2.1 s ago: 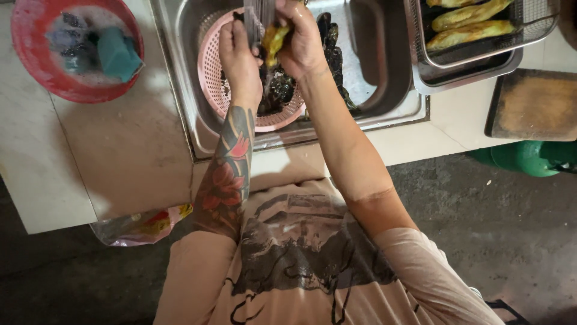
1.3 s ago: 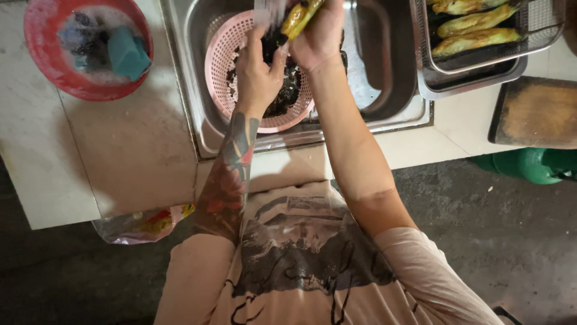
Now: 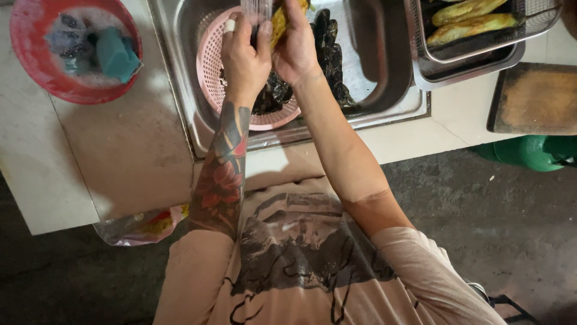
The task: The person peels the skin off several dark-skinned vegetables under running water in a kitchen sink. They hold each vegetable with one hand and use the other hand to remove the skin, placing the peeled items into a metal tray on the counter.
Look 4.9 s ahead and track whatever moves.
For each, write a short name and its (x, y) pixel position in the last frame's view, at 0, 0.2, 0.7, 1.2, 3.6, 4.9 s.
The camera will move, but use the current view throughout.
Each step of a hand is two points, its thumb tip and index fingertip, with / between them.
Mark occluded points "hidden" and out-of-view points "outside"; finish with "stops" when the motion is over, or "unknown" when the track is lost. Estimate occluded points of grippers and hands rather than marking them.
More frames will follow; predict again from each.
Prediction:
yellow-green roasted eggplant: (280, 20) (278, 23) (276, 25) (277, 24) hidden (275, 30)
left hand: (266, 26)/(256, 17) (254, 23)/(252, 22) (249, 24)/(252, 22) (255, 19)/(260, 25) (236, 29)/(236, 24) (260, 29)/(257, 18)

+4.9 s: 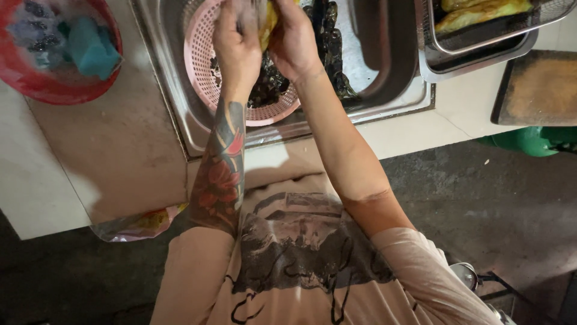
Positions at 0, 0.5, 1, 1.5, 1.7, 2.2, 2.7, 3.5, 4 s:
yellow-green roasted eggplant: (269, 20) (286, 19) (298, 32) (289, 14) (282, 14) (276, 12) outside outside (265, 19)
left hand: (252, 18)/(247, 5) (228, 5)/outside (271, 42)/(271, 34) (277, 25)/(272, 6) (259, 20)/(258, 19) (242, 15)/(238, 5) (223, 10)/outside (269, 15)/outside (241, 16)/(243, 20)
right hand: outside outside/(291, 13) outside/(308, 11) outside outside outside (245, 5)/(258, 25) outside outside

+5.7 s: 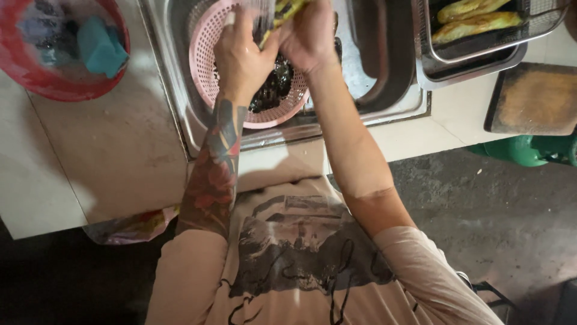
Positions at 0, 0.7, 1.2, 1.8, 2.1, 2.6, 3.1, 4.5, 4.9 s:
left hand: (273, 31)/(257, 19) (262, 24)/(265, 27) (252, 31)/(258, 29) (267, 32)/(266, 28) (269, 37)/(265, 30) (260, 45)/(263, 43) (259, 45)/(260, 48) (252, 42)/(241, 4) (294, 47)/(281, 13)
right hand: outside outside outside outside outside outside outside outside/(278, 24) outside

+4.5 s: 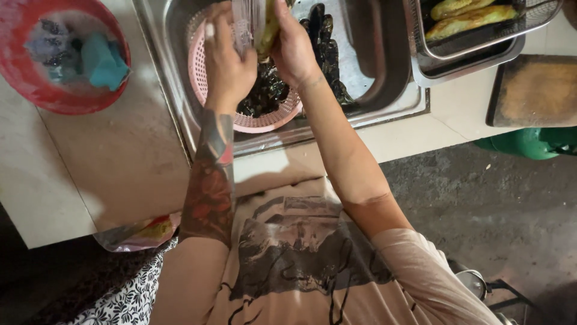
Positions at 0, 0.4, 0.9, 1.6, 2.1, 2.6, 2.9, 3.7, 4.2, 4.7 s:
yellow-green roasted eggplant: (268, 27) (281, 18) (273, 25) (273, 18) (272, 21) (272, 23) (266, 19) (268, 20) (273, 22) (272, 26)
left hand: (246, 50)/(234, 14) (287, 52)/(272, 20) (267, 47)/(248, 30) (270, 34)/(255, 24) (257, 29)/(255, 32) (255, 36)/(257, 31) (260, 32)/(263, 30) (263, 33)/(256, 24) (261, 40)/(259, 30) (245, 40)/(251, 41)
right hand: (280, 2)/(271, 31) outside outside/(266, 4) (280, 5)/(257, 9) (280, 6)/(259, 10) (276, 4)/(261, 11) (270, 4)/(270, 15) (271, 3)/(257, 7) outside/(264, 9) (282, 4)/(262, 6)

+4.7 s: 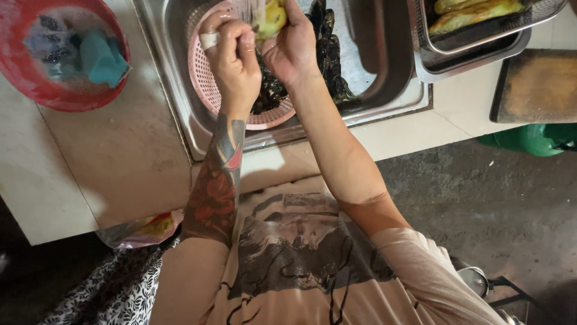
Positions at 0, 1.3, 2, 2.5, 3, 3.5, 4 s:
yellow-green roasted eggplant: (272, 19) (279, 17) (265, 25) (269, 24) (268, 24) (278, 29) (269, 36)
left hand: (245, 33)/(250, 34) (253, 34)/(252, 33) (216, 29)/(221, 18) (244, 30)/(227, 13) (226, 20)/(230, 21) (256, 27)/(262, 20) (247, 30)/(253, 23)
right hand: outside outside (285, 1)/(281, 8) (291, 2)/(279, 5) outside/(287, 0) outside/(294, 8) outside/(278, 12)

